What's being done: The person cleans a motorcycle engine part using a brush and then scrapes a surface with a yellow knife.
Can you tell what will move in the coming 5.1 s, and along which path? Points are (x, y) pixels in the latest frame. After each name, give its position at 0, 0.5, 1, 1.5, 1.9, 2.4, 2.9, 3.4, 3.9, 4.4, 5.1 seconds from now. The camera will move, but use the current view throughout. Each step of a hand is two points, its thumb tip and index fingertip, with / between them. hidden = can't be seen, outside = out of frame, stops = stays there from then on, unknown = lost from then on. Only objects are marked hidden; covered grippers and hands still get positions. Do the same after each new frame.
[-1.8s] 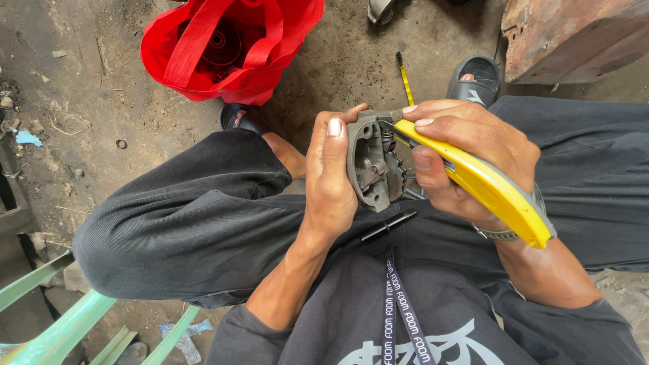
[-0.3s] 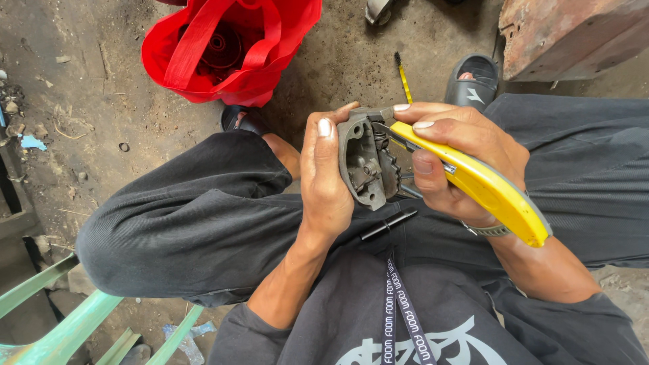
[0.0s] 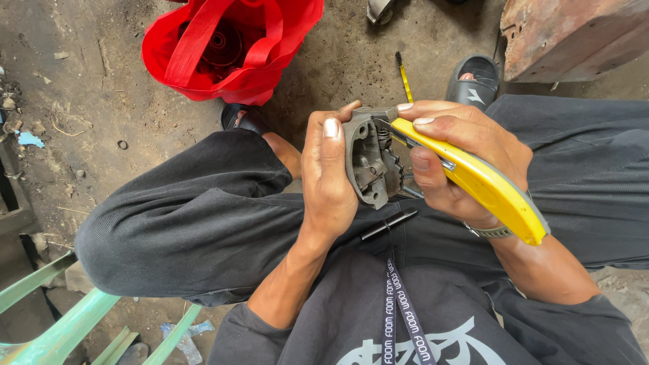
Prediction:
grey metal engine part with spring: (371, 158) (375, 156) (377, 155) (375, 157) (376, 157) (378, 159) (378, 159) (374, 170) (374, 172) (380, 172) (375, 140)
yellow utility knife: (474, 176) (497, 167) (487, 170) (486, 178) (488, 176) (491, 177) (490, 175) (498, 184) (527, 177) (546, 139) (545, 121)
left hand: (330, 125)/(356, 125) (328, 128)/(358, 113) (335, 129)/(357, 116) (330, 127)/(362, 113) (336, 126)/(360, 119) (341, 126)/(362, 122) (341, 125)/(365, 121) (333, 134)/(366, 125) (338, 128)/(377, 126) (348, 119)/(395, 119) (340, 100)/(380, 104)
right hand: (423, 147)/(422, 130) (448, 143)/(446, 123) (432, 137)/(428, 122) (434, 151)/(434, 135) (433, 151)/(432, 131) (429, 152)/(428, 132) (429, 149)/(432, 130) (435, 161)/(437, 139) (471, 151)/(477, 127) (493, 117)/(497, 95) (501, 91)/(506, 71)

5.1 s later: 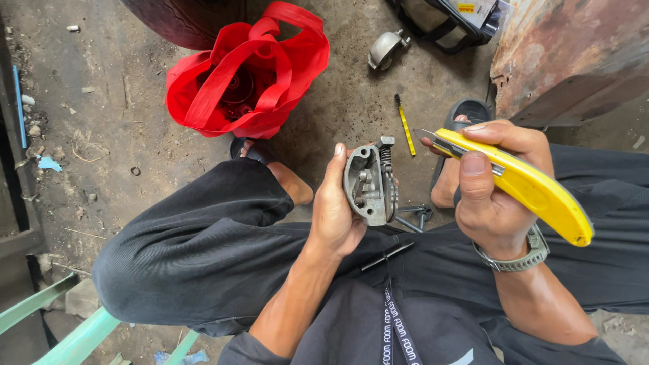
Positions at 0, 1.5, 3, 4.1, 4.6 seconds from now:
grey metal engine part with spring: (371, 182) (362, 166) (367, 174) stops
yellow utility knife: (515, 178) (467, 223) (483, 233) (444, 246) (438, 251)
left hand: (339, 146)/(376, 150) (324, 144)/(350, 131) (330, 146)/(362, 137) stops
right hand: (476, 152)/(481, 133) (419, 207)/(417, 192) (418, 206)/(416, 203) (384, 231)/(388, 208) (380, 235)/(385, 211)

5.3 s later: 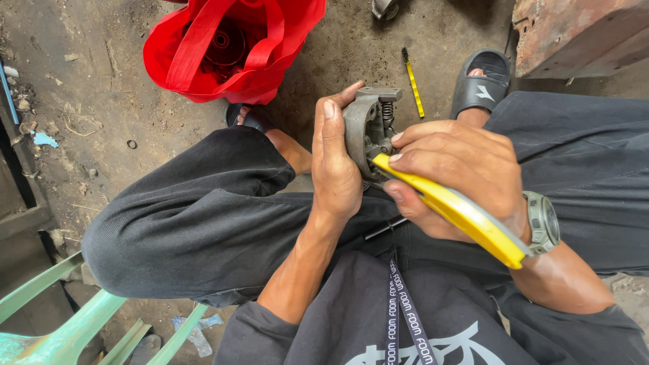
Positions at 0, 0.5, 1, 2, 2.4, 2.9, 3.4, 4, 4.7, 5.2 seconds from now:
yellow utility knife: (453, 207) (508, 193) (485, 188) (483, 161) (485, 163) (480, 183) (477, 177) (485, 181) (479, 184) (458, 200)
left hand: (327, 108)/(363, 89) (317, 106)/(357, 96) (317, 107)/(360, 92) (328, 111)/(374, 100) (324, 110)/(369, 98) (322, 111)/(368, 97) (317, 112)/(359, 102) stops
right hand: (389, 185)/(394, 165) (431, 166)/(429, 161) (410, 162)/(413, 156) (404, 156)/(406, 153) (409, 157)/(408, 153) (402, 167)/(406, 158) (403, 172)/(402, 157) (409, 163)/(410, 154) (405, 168)/(406, 158) (388, 197)/(394, 163)

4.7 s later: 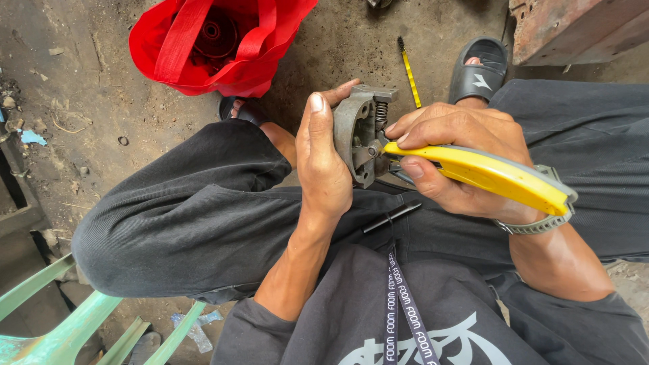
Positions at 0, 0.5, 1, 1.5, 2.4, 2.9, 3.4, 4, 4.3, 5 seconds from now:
grey metal engine part with spring: (363, 135) (362, 134) (362, 134) (355, 132) (355, 139) (359, 147) (372, 143) (378, 152) (380, 155) (384, 144)
yellow utility knife: (481, 172) (459, 189) (491, 174) (482, 156) (531, 178) (501, 206) (479, 155) (478, 145) (476, 147) (517, 183)
left hand: (314, 100)/(360, 87) (314, 99)/(358, 88) (312, 101)/(353, 87) (307, 102)/(343, 87) (303, 120)/(345, 91) (306, 134)/(352, 108) (313, 96)/(378, 102) (326, 95)/(402, 113) (330, 93)/(409, 117) (325, 99)/(398, 102)
right hand: (404, 158)/(405, 147) (387, 188)/(393, 153) (412, 165)/(414, 144) (410, 151)/(407, 131) (454, 172)/(457, 138) (429, 189)/(442, 169) (402, 146)/(412, 132) (400, 136)/(416, 126) (395, 143)/(413, 130) (434, 157)/(431, 156)

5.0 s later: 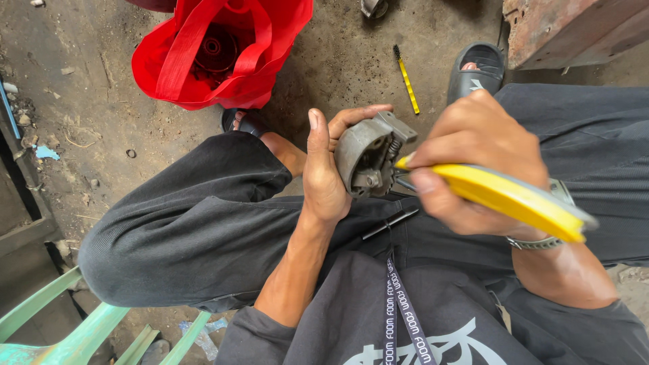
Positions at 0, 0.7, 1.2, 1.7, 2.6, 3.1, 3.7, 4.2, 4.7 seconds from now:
grey metal engine part with spring: (371, 154) (337, 142) (333, 159) (347, 135) (366, 128) (383, 140) (372, 137) (370, 129) (342, 114)
yellow utility knife: (495, 193) (412, 135) (414, 141) (442, 126) (440, 98) (452, 89) (556, 135) (546, 141) outside
left hand: (313, 113)/(384, 114) (314, 143)/(329, 118) (312, 171)/(336, 127) (311, 138)/(323, 98) (332, 137)/(325, 110) (404, 182)/(342, 123) (396, 168)/(330, 145) (388, 168)/(332, 103) (371, 146)/(310, 98)
right hand: (414, 168)/(413, 166) (369, 149)/(379, 105) (365, 169)/(382, 112) (382, 155)/(410, 95) (410, 130)/(411, 73) (426, 111)/(420, 69) (532, 129)/(533, 92) (496, 146)/(517, 117) outside

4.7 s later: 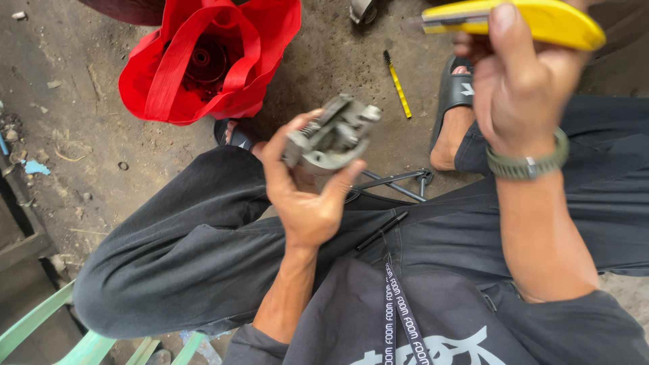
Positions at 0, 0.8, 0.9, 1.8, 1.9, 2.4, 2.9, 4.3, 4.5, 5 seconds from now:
grey metal engine part with spring: (331, 137) (282, 127) (282, 125) (293, 125) (292, 124) (291, 134) (309, 158) (328, 162) stops
yellow utility knife: (517, 19) (386, 9) (385, 9) (384, 21) stops
small yellow-handled brush: (399, 85) (399, 85) (399, 85) (399, 85) (399, 85) (378, 78) hidden (411, 184) (422, 176) (422, 183)
left hand: (361, 167)/(298, 123) (310, 146)/(252, 118) (310, 144)/(254, 117) (319, 147)/(263, 118) (320, 146)/(264, 114) (321, 159)/(259, 123) (339, 174)/(293, 150) (348, 169)/(322, 142) (356, 171)/(327, 141) (355, 176)/(321, 143)
right hand: (504, 8)/(529, 4) (398, 23)/(400, 13) (395, 21)/(398, 13) (391, 24)/(392, 12) (398, 24)/(400, 11) (395, 91)/(405, 90) (444, 91)/(436, 69) (382, 133)/(406, 136) (386, 131)/(402, 131) (382, 135)/(405, 140)

